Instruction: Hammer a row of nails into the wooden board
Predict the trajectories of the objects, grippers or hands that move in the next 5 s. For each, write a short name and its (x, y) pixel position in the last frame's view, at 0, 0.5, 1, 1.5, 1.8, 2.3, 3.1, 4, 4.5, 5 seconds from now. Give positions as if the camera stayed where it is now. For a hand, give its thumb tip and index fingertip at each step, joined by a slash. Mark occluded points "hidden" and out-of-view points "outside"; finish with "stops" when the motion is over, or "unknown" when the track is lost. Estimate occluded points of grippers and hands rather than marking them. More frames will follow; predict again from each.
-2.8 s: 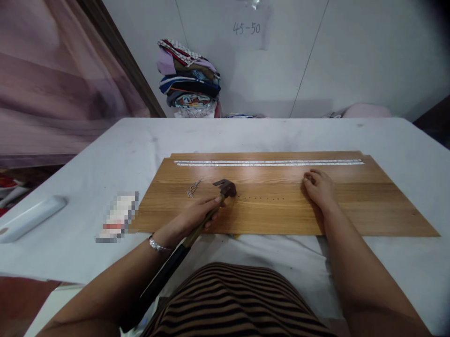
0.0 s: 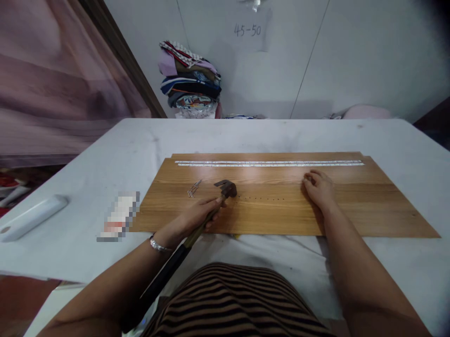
claw hammer with yellow and black handle: (186, 246) (186, 247) (186, 247) (186, 246) (185, 245) (186, 245) (260, 212) (278, 233) (277, 241) (269, 244)
left hand: (225, 197)/(225, 208) (224, 198)/(224, 208) (224, 198)/(224, 208) (223, 198)/(224, 207) (222, 196)/(223, 206) (223, 196)/(224, 206) (244, 154)/(249, 167) (218, 199)/(220, 202) stops
right hand: (305, 180)/(302, 178) (305, 179)/(302, 177) (305, 179)/(302, 177) (305, 179)/(302, 177) (305, 179)/(302, 177) (305, 180)/(302, 178) (255, 192)/(249, 192) (247, 205)/(251, 208) (244, 205)/(244, 206) (238, 208)/(241, 209)

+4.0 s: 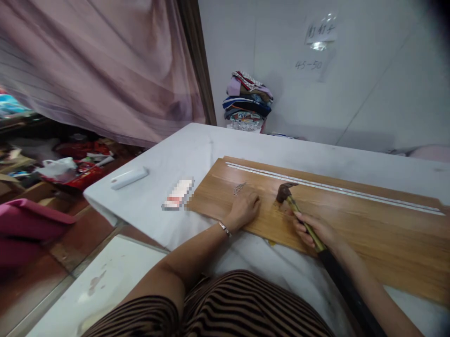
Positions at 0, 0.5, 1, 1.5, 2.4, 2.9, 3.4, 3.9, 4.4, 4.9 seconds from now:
claw hammer with yellow and black handle: (322, 251) (323, 256) (312, 258) stops
right hand: (292, 213)/(292, 218) (292, 211)/(287, 213) (284, 212)/(283, 216) (284, 218)/(289, 231) (287, 217)/(289, 227) (288, 218)/(287, 224) stops

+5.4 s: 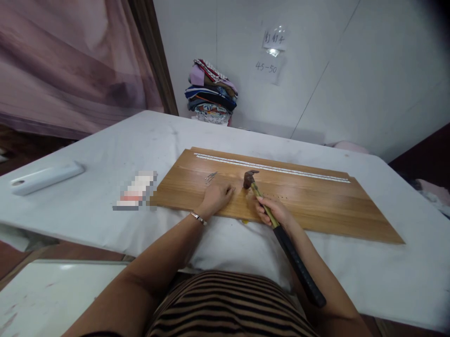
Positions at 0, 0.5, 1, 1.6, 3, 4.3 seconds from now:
claw hammer with yellow and black handle: (276, 227) (277, 227) (277, 228) (277, 227) (287, 218) (281, 227)
left hand: (232, 188)/(228, 194) (232, 189)/(228, 194) (232, 189)/(228, 194) (232, 189)/(229, 195) (230, 187)/(231, 185) (231, 187)/(231, 187)
right hand: (255, 197)/(257, 203) (255, 197)/(260, 207) (255, 198)/(254, 201) (255, 198)/(253, 200) (261, 190)/(259, 192) (257, 198)/(259, 204)

